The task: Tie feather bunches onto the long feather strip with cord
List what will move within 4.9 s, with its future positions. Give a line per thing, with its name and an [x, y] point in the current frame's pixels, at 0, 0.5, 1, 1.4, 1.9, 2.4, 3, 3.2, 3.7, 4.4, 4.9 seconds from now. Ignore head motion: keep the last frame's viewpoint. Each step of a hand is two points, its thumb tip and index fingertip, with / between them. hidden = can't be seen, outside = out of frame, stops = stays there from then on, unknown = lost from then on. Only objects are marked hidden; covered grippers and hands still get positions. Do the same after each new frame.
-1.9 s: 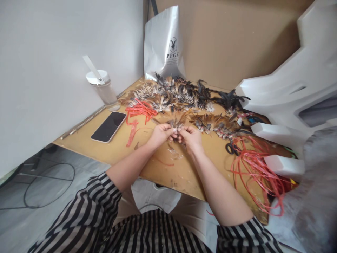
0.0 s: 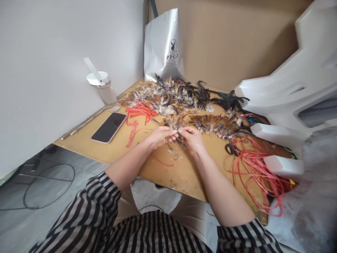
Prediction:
fanned bunch of brown feathers: [174, 123] [179, 123] [181, 124] [181, 124] [173, 122] [174, 123] [169, 119] [169, 119] [169, 119] [177, 125] [175, 124]
left hand: [178, 133]/[177, 134] [180, 136]/[179, 139] [181, 136]/[181, 138] [180, 136]/[180, 139] [175, 129]/[176, 130] [177, 130]/[179, 132] [173, 125]/[174, 126] [172, 125]/[173, 126] [173, 126]/[174, 127] [178, 135]/[181, 135] [176, 133]/[178, 133]
right hand: [179, 130]/[180, 131] [178, 133]/[180, 136] [179, 132]/[179, 132] [179, 132]/[178, 132] [176, 133]/[178, 125] [176, 134]/[176, 127] [190, 131]/[190, 133] [186, 136]/[188, 140] [188, 140]/[188, 142] [182, 128]/[185, 131] [183, 132]/[182, 131]

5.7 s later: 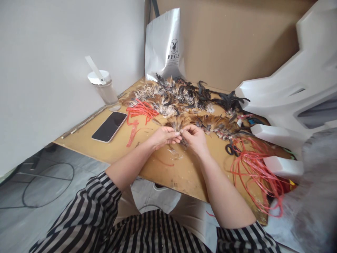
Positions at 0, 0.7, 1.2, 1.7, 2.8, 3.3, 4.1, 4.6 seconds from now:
fanned bunch of brown feathers: [177, 124] [172, 120] [171, 120] [171, 119] [170, 121] [170, 119] [178, 124] [170, 118]
curved dark brown feather: hidden hidden hidden [185, 124] [172, 124] [190, 120] hidden hidden
left hand: [180, 134]/[181, 136] [177, 130]/[177, 133] [176, 129]/[176, 131] [176, 128]/[177, 129] [175, 131]/[176, 129] [175, 128]/[177, 128] [181, 133]/[181, 136] [175, 126]/[175, 128]
right hand: [182, 130]/[183, 133] [191, 129]/[190, 130] [189, 137]/[188, 139] [188, 132]/[189, 132] [183, 137]/[181, 139] [184, 132]/[186, 135] [184, 129]/[185, 131] [188, 130]/[188, 131]

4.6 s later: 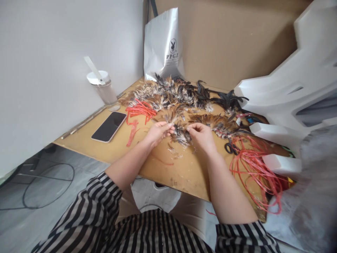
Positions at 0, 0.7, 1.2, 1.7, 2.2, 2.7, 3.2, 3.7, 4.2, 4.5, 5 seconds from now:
fanned bunch of brown feathers: [170, 117] [168, 117] [172, 121] [174, 121] [177, 120] [177, 121] [177, 121] [177, 120] [168, 113] stops
left hand: [174, 125]/[174, 128] [172, 125]/[172, 125] [175, 130]/[178, 129] [175, 130]/[177, 130] [179, 131]/[179, 133] [177, 129]/[178, 130] [179, 132]/[179, 135] [179, 130]/[179, 134] [172, 122]/[172, 124] stops
right hand: [187, 129]/[187, 130] [184, 138]/[184, 141] [183, 128]/[182, 128] [180, 130]/[180, 130] [182, 127]/[183, 132] [181, 127]/[182, 130] [180, 129]/[181, 131] [183, 128]/[182, 129] [180, 136]/[178, 133] [184, 132]/[182, 134] [181, 135]/[177, 132]

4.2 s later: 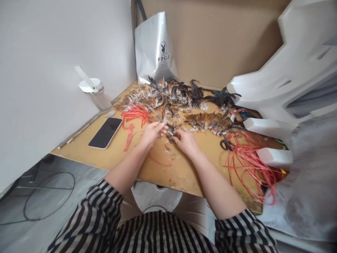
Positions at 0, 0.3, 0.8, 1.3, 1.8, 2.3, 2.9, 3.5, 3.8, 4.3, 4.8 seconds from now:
fanned bunch of brown feathers: [162, 116] [161, 116] [163, 117] [163, 118] [167, 119] [171, 123] [170, 122] [170, 122] [171, 123] [171, 123] [162, 115]
slender dark feather: hidden hidden hidden [188, 122] [174, 130] [177, 132] hidden hidden hidden hidden hidden
left hand: [166, 124]/[167, 126] [166, 125]/[166, 125] [166, 126]/[167, 125] [166, 126]/[167, 126] [169, 128]/[170, 128] [174, 132]/[173, 135] [171, 131]/[173, 131] [172, 132]/[173, 133] [173, 133]/[174, 135] [174, 133]/[174, 135] [164, 124]/[165, 125]
right hand: [175, 137]/[174, 134] [179, 132]/[178, 135] [176, 136]/[173, 133] [191, 123]/[189, 125] [177, 131]/[175, 130] [175, 138]/[175, 140] [176, 129]/[177, 130] [174, 130]/[175, 130] [174, 129]/[177, 133] [174, 128]/[178, 133] [180, 131]/[179, 132]

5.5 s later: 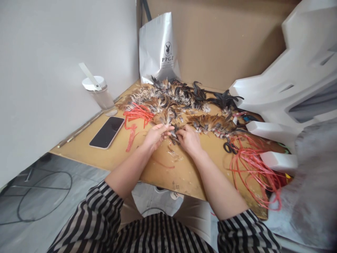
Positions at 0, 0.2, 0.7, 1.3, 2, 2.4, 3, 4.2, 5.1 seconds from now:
fanned bunch of brown feathers: [166, 118] [167, 118] [169, 119] [176, 123] [175, 124] [175, 124] [174, 123] [177, 124] [182, 125]
left hand: [170, 126]/[171, 126] [170, 127]/[171, 126] [172, 128]/[173, 127] [179, 134]/[176, 138] [176, 133]/[178, 134] [177, 133]/[177, 136] [176, 132]/[176, 135] [180, 136]/[179, 139] [180, 137]/[181, 139]
right hand: [179, 134]/[176, 134] [186, 128]/[184, 128] [183, 130]/[183, 129] [179, 139]/[180, 142] [178, 131]/[182, 134] [177, 131]/[181, 133] [178, 130]/[182, 135] [179, 131]/[182, 135] [179, 133]/[180, 134]

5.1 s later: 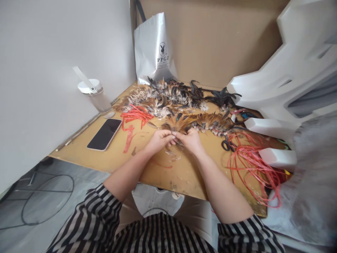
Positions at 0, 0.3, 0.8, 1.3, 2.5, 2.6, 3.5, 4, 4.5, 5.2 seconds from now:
fanned bunch of brown feathers: [178, 124] [178, 124] [168, 121] [168, 123] [166, 120] [166, 121] [169, 123] [170, 125] [174, 130] [191, 137]
left hand: [176, 137]/[177, 139] [175, 136]/[176, 139] [170, 130]/[173, 131] [171, 130]/[174, 131] [165, 131]/[169, 132] [167, 132]/[170, 133] [169, 132]/[170, 134] [170, 132]/[170, 135] [176, 140]/[174, 144] [180, 147]/[179, 151]
right hand: [174, 133]/[176, 134] [174, 133]/[175, 132] [171, 135]/[173, 127] [171, 134]/[172, 130] [176, 139]/[177, 140] [176, 140]/[177, 141] [180, 133]/[178, 134] [181, 131]/[179, 133] [180, 133]/[178, 135] [181, 138]/[182, 140]

